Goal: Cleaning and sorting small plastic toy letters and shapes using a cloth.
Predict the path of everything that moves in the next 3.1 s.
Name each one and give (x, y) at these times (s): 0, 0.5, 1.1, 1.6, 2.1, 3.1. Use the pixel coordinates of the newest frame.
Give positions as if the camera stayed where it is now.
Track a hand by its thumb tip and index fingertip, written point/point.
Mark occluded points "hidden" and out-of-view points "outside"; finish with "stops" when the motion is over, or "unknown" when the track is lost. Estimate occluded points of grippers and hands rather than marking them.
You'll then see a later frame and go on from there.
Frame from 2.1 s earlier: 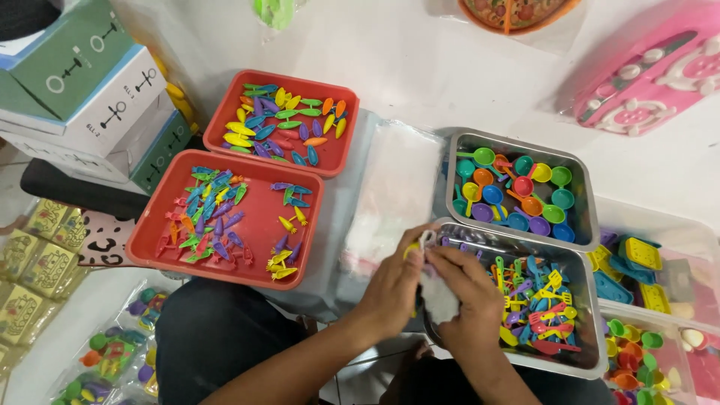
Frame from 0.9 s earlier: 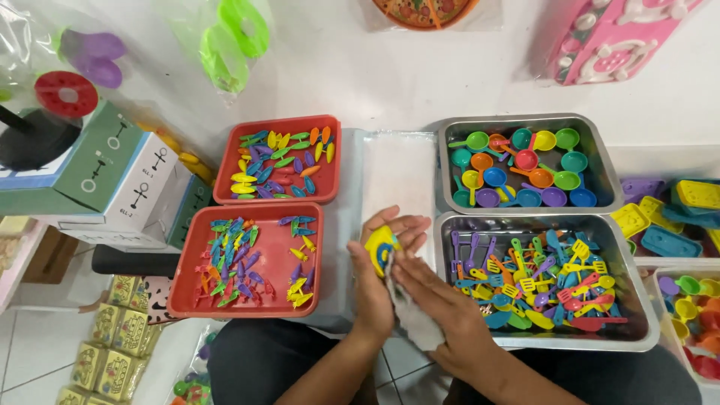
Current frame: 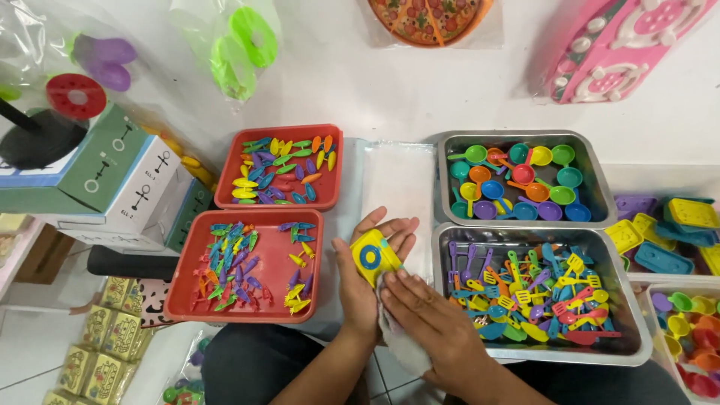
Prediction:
purple and white cloth: (403, 337) (415, 321) (431, 304) (429, 319) (494, 267) (476, 277)
yellow toy stove: (375, 258) (382, 258) (413, 264) (397, 253) (383, 244) (389, 223)
left hand: (332, 240)/(383, 211) (335, 237)/(392, 207) (385, 256)/(424, 222) (397, 252)/(444, 231) (393, 216)/(381, 205) (455, 260)/(453, 254)
right hand: (400, 336)/(382, 292) (406, 323)/(395, 274) (419, 304)/(417, 250) (422, 316)/(413, 272) (511, 255)/(489, 235) (495, 253)/(481, 252)

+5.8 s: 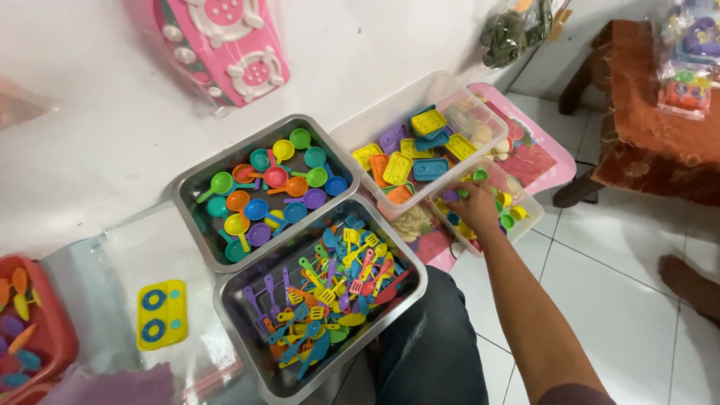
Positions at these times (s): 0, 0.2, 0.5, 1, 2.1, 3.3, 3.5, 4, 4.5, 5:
purple and white cloth: hidden (76, 399) (39, 337) (16, 403) (114, 335) (97, 374) (128, 340) (140, 325) (189, 325) (185, 334)
purple two-handled toy pot: (451, 196) (464, 191) (313, 256) outside (30, 399) outside (43, 396) (13, 404) outside (32, 394)
right hand: (445, 205)/(452, 190) (467, 190)/(468, 184) (350, 259)/(339, 218) (64, 395)/(8, 366) (155, 360)/(120, 328) (171, 366)/(134, 320) (179, 347)/(120, 317) (147, 353)/(122, 320) (155, 364)/(119, 325) (158, 354)/(119, 320)

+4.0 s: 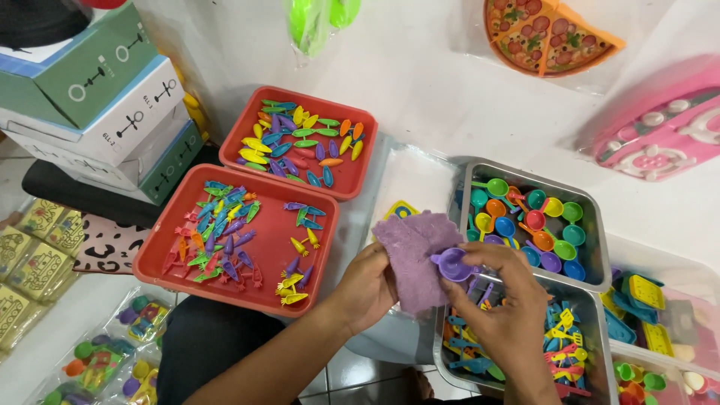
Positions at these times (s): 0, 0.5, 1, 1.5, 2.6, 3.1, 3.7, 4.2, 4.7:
purple and white cloth: (417, 256) (430, 283) (431, 288) (421, 279) (424, 275) (396, 225) (364, 216) (379, 216) (397, 231)
purple two-handled toy pot: (454, 264) (448, 272) (454, 265) (435, 281) (443, 259) (456, 256) (415, 188) stops
left hand: (400, 251)/(419, 237) (419, 273)/(433, 264) (424, 272)/(441, 270) (413, 270)/(430, 264) (408, 257)/(437, 261) (359, 218)/(397, 217) (373, 207)/(362, 193) (380, 217)/(374, 200) (396, 230)/(389, 208)
right hand: (446, 287)/(465, 255) (436, 297)/(451, 255) (440, 292)/(452, 251) (427, 305)/(436, 266) (428, 277)/(450, 243) (457, 280)/(464, 242) (419, 200)/(417, 177) (505, 201)/(506, 185) (511, 190)/(510, 184)

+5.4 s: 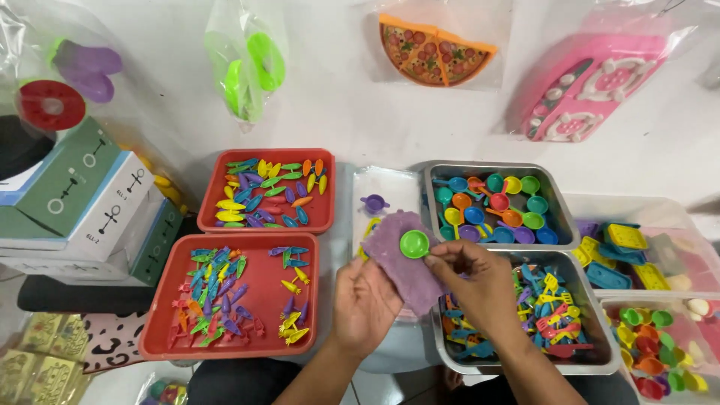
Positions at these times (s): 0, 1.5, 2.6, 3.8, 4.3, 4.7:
purple and white cloth: (403, 262) (409, 274) (433, 288) (407, 277) (409, 267) (426, 275)
green toy frying pan: (414, 244) (403, 261) (448, 266) (407, 260) (417, 268) (417, 265)
left hand: (360, 262)/(404, 237) (398, 276)/(410, 272) (423, 293)/(430, 294) (396, 271)/(403, 267) (400, 277)/(404, 259) (412, 284)/(414, 264)
right hand: (432, 264)/(431, 253) (429, 301)/(420, 278) (452, 274)/(448, 249) (422, 290)/(421, 278) (437, 291)/(428, 279) (443, 292)/(435, 283)

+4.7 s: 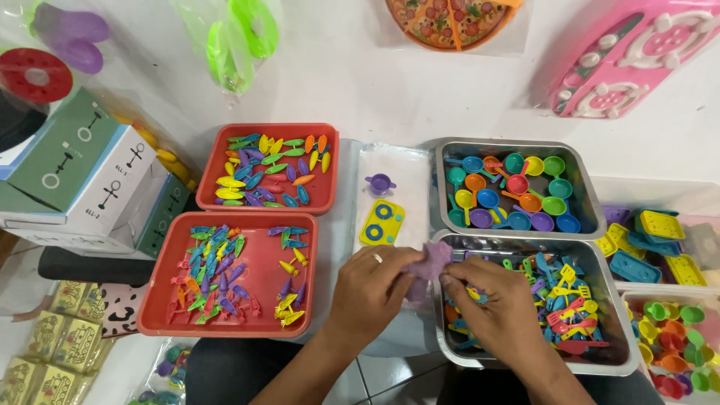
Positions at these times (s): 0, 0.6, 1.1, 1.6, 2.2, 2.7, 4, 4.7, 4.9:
purple and white cloth: (428, 268) (424, 259) (421, 282) (387, 241) (312, 231) (355, 230) (385, 237) (399, 264) (400, 273)
green toy frying pan: (420, 257) (420, 253) (447, 263) (496, 229) (408, 202) stops
blue toy cutlery set: hidden hidden hidden hidden hidden hidden (485, 257) (439, 255) (445, 265)
left hand: (413, 276)/(415, 256) (412, 269)/(424, 259) (411, 277)/(421, 275) (411, 263)/(414, 260) (342, 232)/(343, 234) (343, 227)/(343, 233) (374, 230)/(383, 225) (410, 272)/(405, 246) (415, 280)/(412, 259)
right hand: (447, 286)/(438, 276) (438, 289)/(432, 272) (435, 278)/(437, 249) (470, 248)/(462, 233) (407, 208)/(405, 194) (504, 272)/(503, 258) (514, 273)/(503, 265) (454, 265)/(449, 245) (457, 281)/(460, 251)

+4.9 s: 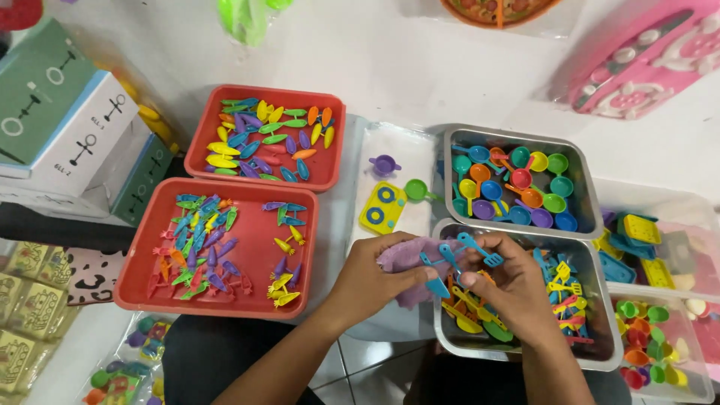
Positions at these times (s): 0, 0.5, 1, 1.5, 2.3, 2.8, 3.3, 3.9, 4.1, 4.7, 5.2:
purple and white cloth: (412, 268) (424, 283) (425, 281) (427, 286) (445, 289) (439, 296) (441, 290) (419, 259) (418, 241) (439, 270) (427, 276)
blue toy cutlery set: (453, 262) (454, 294) (463, 284) (453, 282) (472, 297) hidden hidden (466, 266) (478, 257) (472, 249) (448, 260)
left hand: (429, 278)/(425, 254) (445, 294)/(439, 263) (433, 265)/(436, 261) (443, 287)/(442, 271) (436, 277)/(437, 290) (432, 288)/(436, 282) (433, 277)/(433, 280) (405, 243)/(419, 243) (390, 236)/(403, 227) (416, 255)/(441, 250) (422, 270)/(435, 258)
right hand: (466, 280)/(471, 249) (445, 293)/(456, 272) (458, 275)/(461, 248) (455, 272)/(455, 251) (455, 274)/(455, 262) (453, 284)/(441, 259) (465, 285)/(444, 255) (486, 269)/(488, 259) (503, 259)/(506, 251) (496, 258)/(504, 242) (459, 277)/(463, 265)

